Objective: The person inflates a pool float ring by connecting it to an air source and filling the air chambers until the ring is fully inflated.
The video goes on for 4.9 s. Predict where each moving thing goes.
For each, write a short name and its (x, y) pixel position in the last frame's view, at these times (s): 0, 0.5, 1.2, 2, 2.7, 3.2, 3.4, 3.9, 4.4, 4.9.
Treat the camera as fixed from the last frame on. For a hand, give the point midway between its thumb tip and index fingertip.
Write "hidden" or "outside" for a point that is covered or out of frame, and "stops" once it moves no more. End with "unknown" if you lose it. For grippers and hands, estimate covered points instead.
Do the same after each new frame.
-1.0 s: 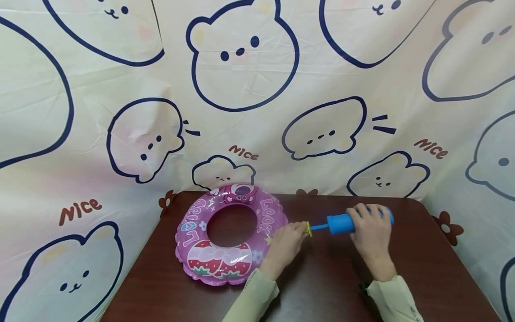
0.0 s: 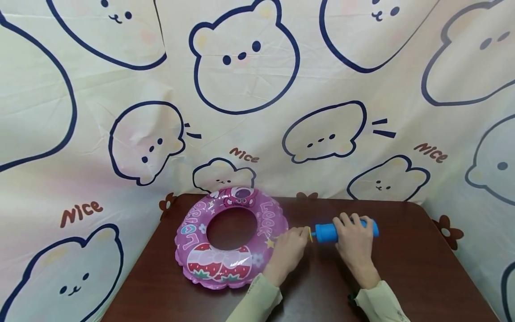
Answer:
blue hand air pump: (332, 233) (344, 229) (359, 225) (329, 231) (371, 222) (339, 228) (331, 229) (338, 227) (370, 220) (347, 226)
right hand: (330, 228) (344, 225) (360, 219) (328, 227) (375, 216) (339, 223) (330, 224) (336, 223) (372, 216) (346, 220)

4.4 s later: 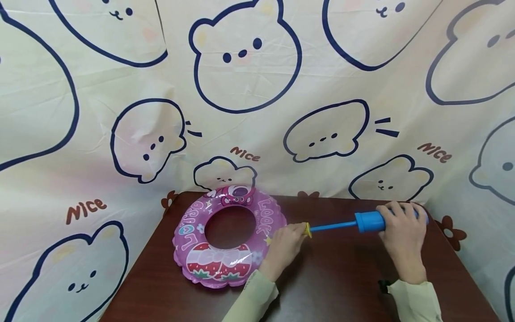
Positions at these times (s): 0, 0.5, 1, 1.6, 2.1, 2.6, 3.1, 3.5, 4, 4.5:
blue hand air pump: (371, 221) (347, 226) (328, 231) (364, 222) (350, 225) (327, 231) (344, 225) (369, 223) (353, 225) (331, 230)
right hand: (373, 217) (347, 220) (326, 227) (367, 218) (350, 220) (326, 227) (345, 222) (370, 220) (351, 222) (328, 228)

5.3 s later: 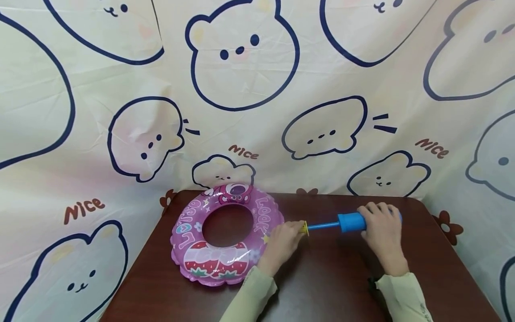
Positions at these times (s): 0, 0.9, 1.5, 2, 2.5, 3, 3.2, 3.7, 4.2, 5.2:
blue hand air pump: (354, 222) (331, 226) (332, 221) (365, 214) (351, 217) (330, 222) (323, 225) (352, 217) (349, 218) (330, 222)
right hand: (355, 219) (330, 223) (329, 219) (369, 209) (354, 211) (328, 218) (322, 219) (354, 212) (351, 213) (328, 220)

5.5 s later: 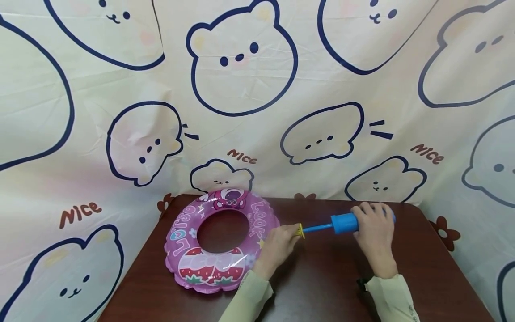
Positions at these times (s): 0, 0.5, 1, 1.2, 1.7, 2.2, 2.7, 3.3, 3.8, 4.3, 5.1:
blue hand air pump: (348, 223) (360, 221) (337, 226) (329, 229) (321, 229) (358, 220) (343, 223) (320, 231) (340, 224) (349, 223) (319, 229)
right hand: (349, 219) (361, 217) (336, 222) (326, 225) (321, 226) (361, 215) (344, 218) (319, 227) (342, 221) (350, 220) (317, 226)

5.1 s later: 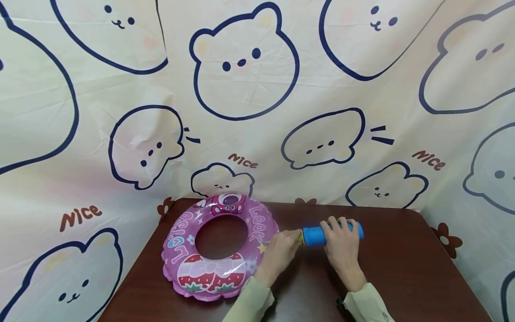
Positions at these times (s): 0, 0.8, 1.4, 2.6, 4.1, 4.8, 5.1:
blue hand air pump: (319, 234) (362, 225) (331, 232) (362, 227) (332, 231) (358, 225) (340, 229)
right hand: (318, 231) (364, 220) (331, 226) (364, 223) (332, 228) (360, 222) (340, 225)

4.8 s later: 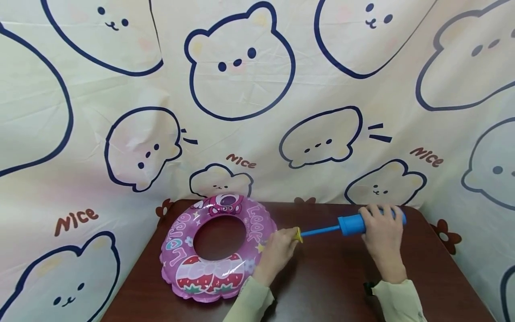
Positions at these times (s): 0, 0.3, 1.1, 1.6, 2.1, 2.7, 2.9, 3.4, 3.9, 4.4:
blue hand air pump: (355, 224) (337, 228) (318, 232) (353, 224) (342, 228) (318, 235) (324, 233) (356, 225) (345, 227) (320, 234)
right hand: (357, 220) (337, 223) (319, 229) (356, 219) (342, 224) (317, 231) (324, 229) (359, 221) (345, 223) (320, 231)

